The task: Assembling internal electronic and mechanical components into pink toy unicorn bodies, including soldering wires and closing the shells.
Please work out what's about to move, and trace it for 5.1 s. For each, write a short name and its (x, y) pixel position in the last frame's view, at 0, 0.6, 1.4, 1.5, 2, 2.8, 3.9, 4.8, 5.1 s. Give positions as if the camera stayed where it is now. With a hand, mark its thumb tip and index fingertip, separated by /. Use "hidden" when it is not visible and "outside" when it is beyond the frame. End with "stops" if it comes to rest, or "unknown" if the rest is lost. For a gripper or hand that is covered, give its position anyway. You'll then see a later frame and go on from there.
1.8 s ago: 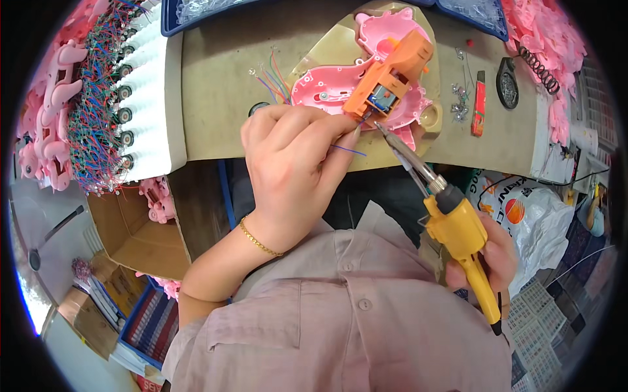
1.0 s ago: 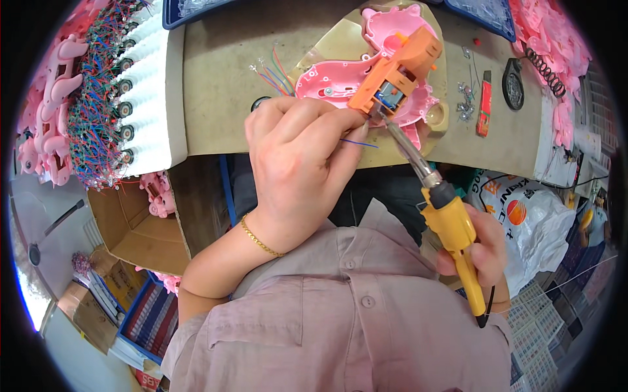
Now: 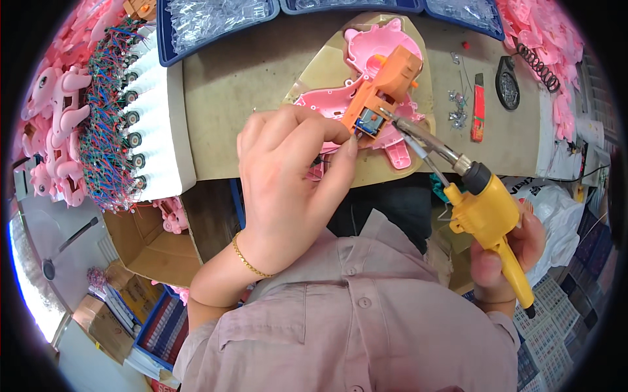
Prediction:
yellow soldering gun: (484, 209) (466, 210) (474, 214) (479, 209) (503, 192) (506, 202) (485, 235) (461, 226) (461, 224)
left hand: (340, 146)/(333, 143) (339, 152)/(333, 149) (339, 152)/(334, 148) (336, 153)/(331, 144) (270, 189)/(274, 176) (346, 149)/(348, 139) (344, 155)/(344, 147) (347, 157)/(350, 151) (344, 151)/(346, 151)
right hand: (470, 275)/(526, 213) (460, 268)/(506, 214) (469, 268)/(518, 217) (468, 268)/(520, 218) (488, 252)/(537, 203) (496, 260)/(538, 203) (470, 297)/(533, 244) (446, 277)/(508, 232) (453, 262)/(500, 224)

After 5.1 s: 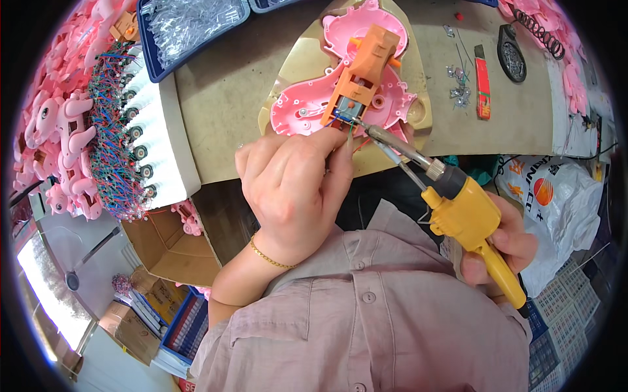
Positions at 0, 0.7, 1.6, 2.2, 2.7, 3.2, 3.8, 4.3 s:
yellow soldering gun: (465, 212) (490, 200) (549, 155) (538, 156) (495, 189) (477, 189) (473, 198) (502, 183)
orange gearbox: (361, 76) (361, 76) (333, 94) (334, 82) stops
colored wire harness with LEDs: hidden (326, 166) (297, 183) (309, 158) (314, 149) (322, 149) hidden hidden
left hand: (333, 142)/(333, 142) (333, 143)/(333, 141) (291, 76)/(274, 67) (335, 122)/(337, 112) (356, 119)/(347, 116) (355, 121)/(345, 118) unknown
right hand: (461, 254)/(508, 211) (474, 262)/(535, 212) (556, 197)/(567, 161) (549, 209)/(559, 161) (484, 260)/(535, 186) (497, 230)/(499, 154) (457, 246)/(510, 217) (478, 241)/(535, 204)

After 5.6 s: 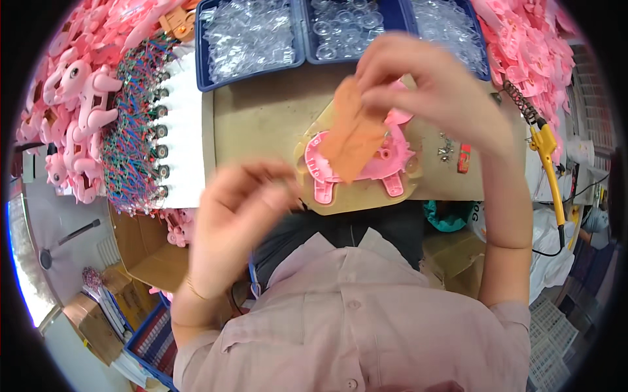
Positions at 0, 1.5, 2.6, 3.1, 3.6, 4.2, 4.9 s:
orange gearbox: (354, 132) (356, 182) (358, 202) stops
colored wire harness with LEDs: (294, 199) (317, 166) (343, 131) (337, 112) (339, 133) (341, 121) (352, 125)
left hand: (283, 183)/(289, 168) (303, 192)/(309, 165) (344, 126)/(335, 129) (345, 108)/(334, 93) (346, 121)/(344, 109) (341, 129)/(337, 118) (344, 132)/(341, 126)
right hand: (378, 98)/(379, 90) (324, 156)/(320, 135) (388, 228)/(393, 216) (359, 108)/(358, 92) (408, 190)/(405, 176) (368, 151)/(365, 143) (368, 154)/(365, 143)

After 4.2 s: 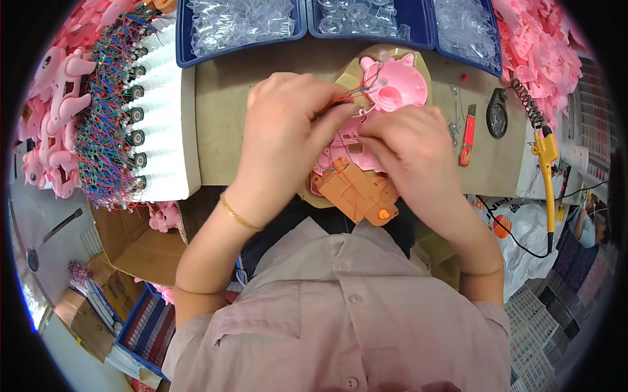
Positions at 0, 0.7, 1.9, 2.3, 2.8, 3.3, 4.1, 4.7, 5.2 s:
orange gearbox: (357, 192) (357, 192) (367, 157) (358, 150) (362, 147) (381, 141) (371, 144) stops
colored wire harness with LEDs: (345, 106) (358, 111) (313, 106) (315, 96) (315, 96) (315, 96) (322, 116) (334, 108) (354, 129)
small round black speaker: (292, 102) (292, 102) (292, 102) (292, 102) (292, 102) (292, 102) (292, 102) (414, 147) (409, 107)
left hand: (345, 114)/(341, 101) (349, 119)/(345, 111) (305, 84)/(306, 69) (302, 178)/(314, 156) (308, 175)/(322, 135) (351, 156)/(360, 131) (338, 124)/(329, 114) (333, 121)/(327, 115) (345, 140)/(346, 125)
right hand: (373, 141)/(370, 131) (372, 144)/(370, 131) (394, 176)/(374, 127) (393, 170)/(363, 118) (406, 168)/(400, 119) (411, 153)/(409, 119) (382, 88)/(366, 65) (409, 148)/(407, 140) (411, 113)/(415, 99)

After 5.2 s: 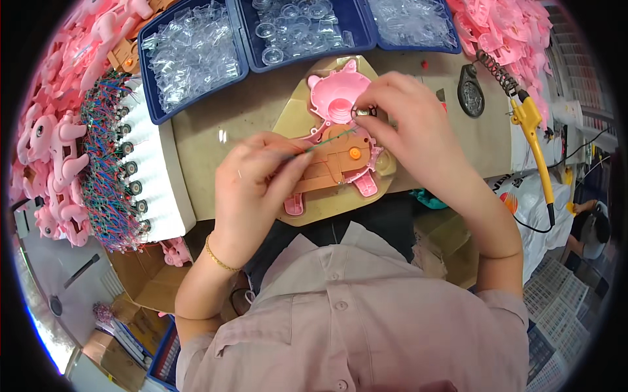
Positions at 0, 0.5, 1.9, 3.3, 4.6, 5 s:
colored wire harness with LEDs: (306, 150) (294, 141) (322, 163) (314, 161) stops
small round black speaker: (364, 113) (340, 110) stops
left hand: (305, 160)/(303, 146) (300, 146)/(296, 143) (324, 180)/(324, 166) (324, 205)/(332, 185) (331, 207)/(336, 191) (332, 206)/(336, 193)
right hand: (369, 118)/(370, 103) (349, 108)/(350, 100) (366, 255)/(349, 262) (386, 154)/(381, 143) (388, 164)/(385, 149) (390, 169)/(379, 150)

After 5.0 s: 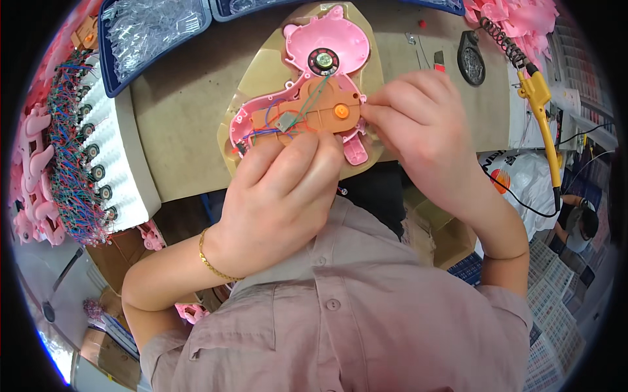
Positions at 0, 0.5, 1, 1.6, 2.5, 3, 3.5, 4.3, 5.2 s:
clear round plastic cap: hidden hidden hidden hidden (412, 57) (367, 121) (370, 120) (370, 120) hidden
pink unicorn shell half with blue linkage: hidden hidden hidden hidden hidden (141, 126) (177, 112) (173, 106) (241, 108)
left hand: (312, 178)/(316, 162) (308, 180)/(335, 141) (312, 178)/(333, 144) (270, 166)/(293, 111) unknown
right hand: (382, 133)/(369, 110) (393, 134)/(374, 108) (393, 136)/(372, 108) outside (409, 69)/(395, 39) (387, 143)/(373, 105) (382, 188)/(364, 163) (366, 184)/(334, 180) (292, 146)/(284, 125)

